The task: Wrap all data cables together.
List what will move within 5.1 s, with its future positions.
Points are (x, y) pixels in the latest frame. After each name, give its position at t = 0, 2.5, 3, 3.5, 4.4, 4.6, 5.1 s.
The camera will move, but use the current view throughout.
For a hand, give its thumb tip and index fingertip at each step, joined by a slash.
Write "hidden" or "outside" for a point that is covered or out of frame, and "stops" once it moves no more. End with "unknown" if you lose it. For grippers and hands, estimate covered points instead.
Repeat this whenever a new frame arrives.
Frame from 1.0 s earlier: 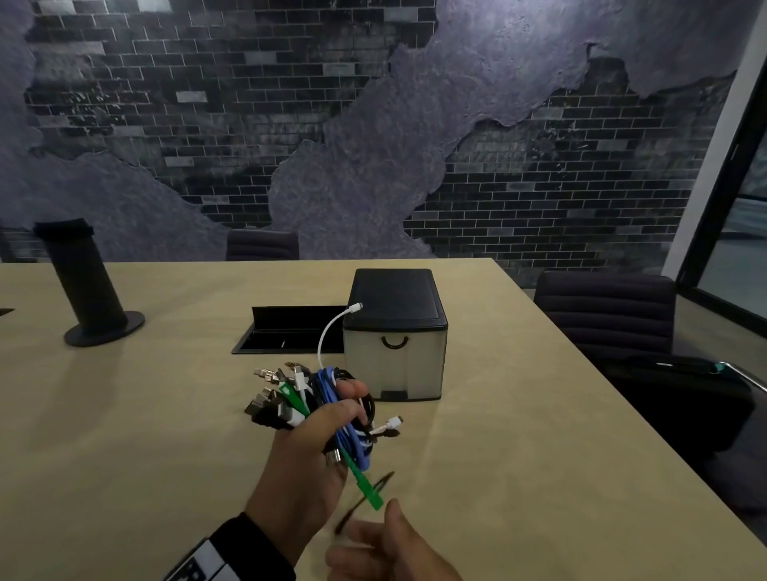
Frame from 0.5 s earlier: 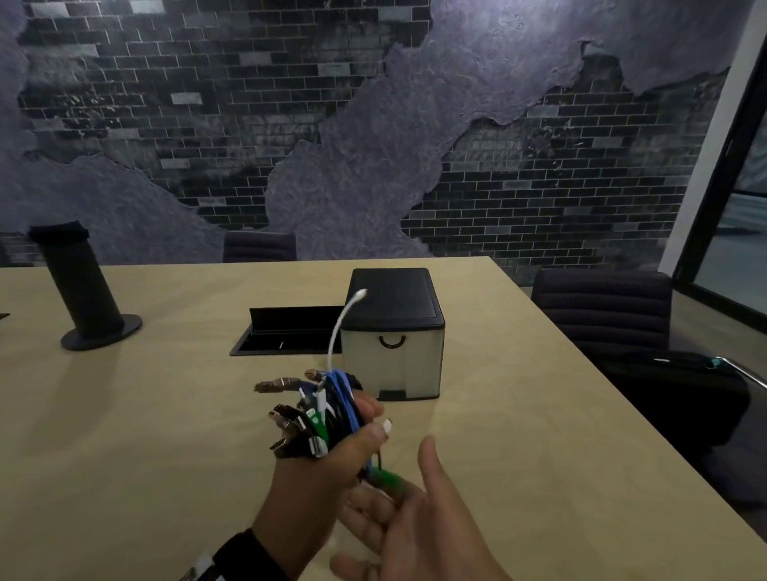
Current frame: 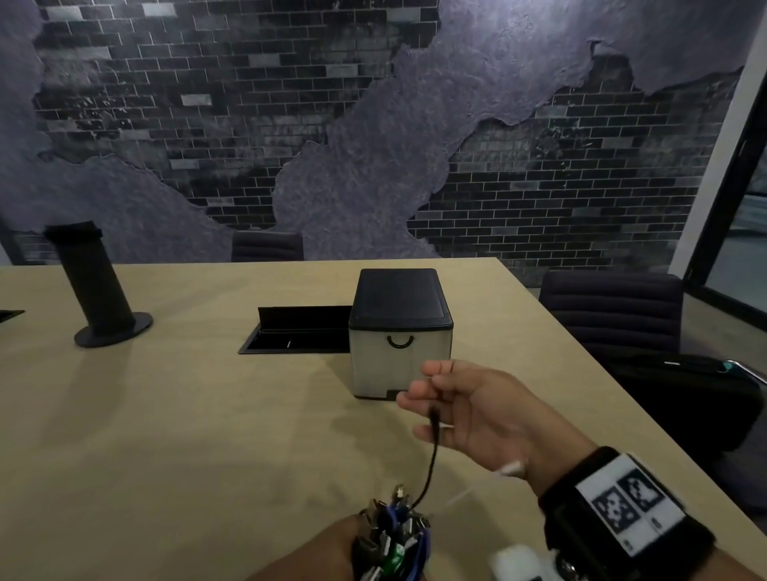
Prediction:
bundle of multicolored data cables: (393, 541) (359, 484) (362, 488) (367, 493) (386, 479) (399, 477) (411, 475)
left hand: outside (376, 523)/(375, 482) unknown

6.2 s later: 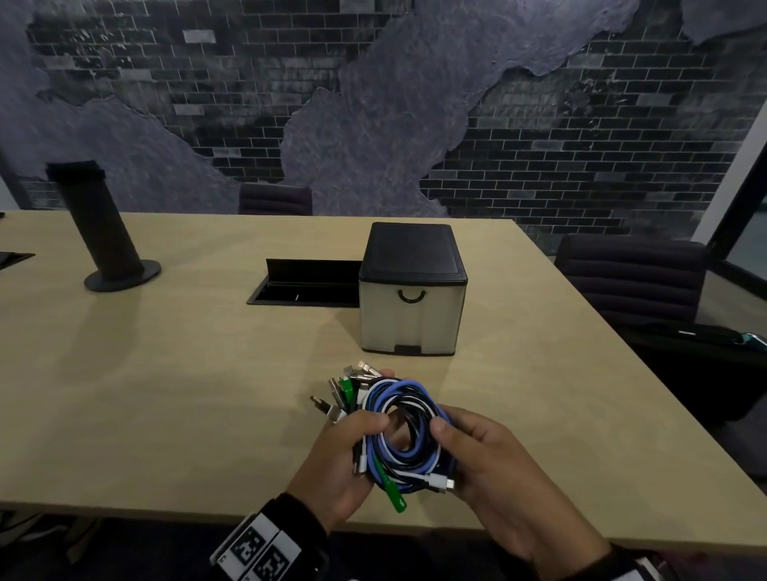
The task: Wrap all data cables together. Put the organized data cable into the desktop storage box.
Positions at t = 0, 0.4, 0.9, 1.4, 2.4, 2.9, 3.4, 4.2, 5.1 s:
bundle of multicolored data cables: (395, 431) (401, 433) (400, 432) (351, 348) (337, 295) (335, 290) (323, 290) (324, 288) (431, 331)
translucent storage box drawer: (411, 317) (411, 317) (411, 317) (411, 317) (410, 316) (412, 306) (412, 306) (408, 327) (420, 333)
left hand: (392, 423)/(402, 383) (399, 427)/(409, 383) (407, 427)/(410, 382) (349, 340)/(357, 313) (345, 286)/(355, 275) (345, 284)/(357, 267) (338, 278)/(349, 276) (336, 277)/(343, 275) (431, 314)/(438, 317)
right hand: (431, 422)/(410, 414) (436, 432)/(417, 416) (433, 426)/(414, 418) (428, 334)/(425, 331) (415, 335)/(414, 297) (423, 324)/(411, 294) (413, 334)/(410, 300) (414, 376)/(393, 349) (474, 353)/(466, 348)

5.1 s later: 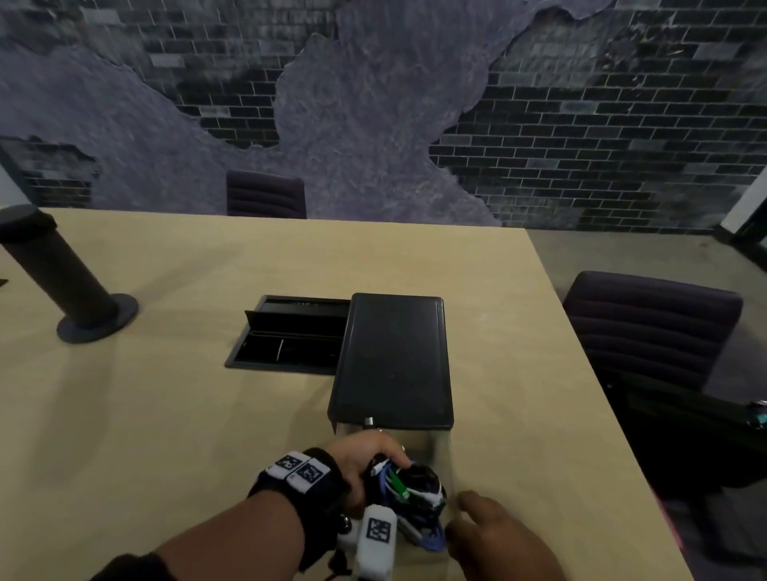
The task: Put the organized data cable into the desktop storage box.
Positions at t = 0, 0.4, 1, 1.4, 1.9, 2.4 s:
bundle of multicolored data cables: (407, 494) (402, 460) (400, 476) (386, 460) stops
translucent storage box drawer: (395, 491) (398, 484) (402, 490) (388, 494) (383, 489) (382, 470)
left hand: (409, 471)/(415, 484) (389, 438)/(385, 444) (417, 440)/(409, 450) (365, 424)/(362, 433) (343, 392)/(335, 404) (349, 471)/(341, 384)
right hand: (448, 554)/(442, 530) (440, 538)/(434, 515) (438, 540)/(435, 528) (433, 544)/(435, 527) (432, 536)/(429, 525) (430, 517)/(458, 404)

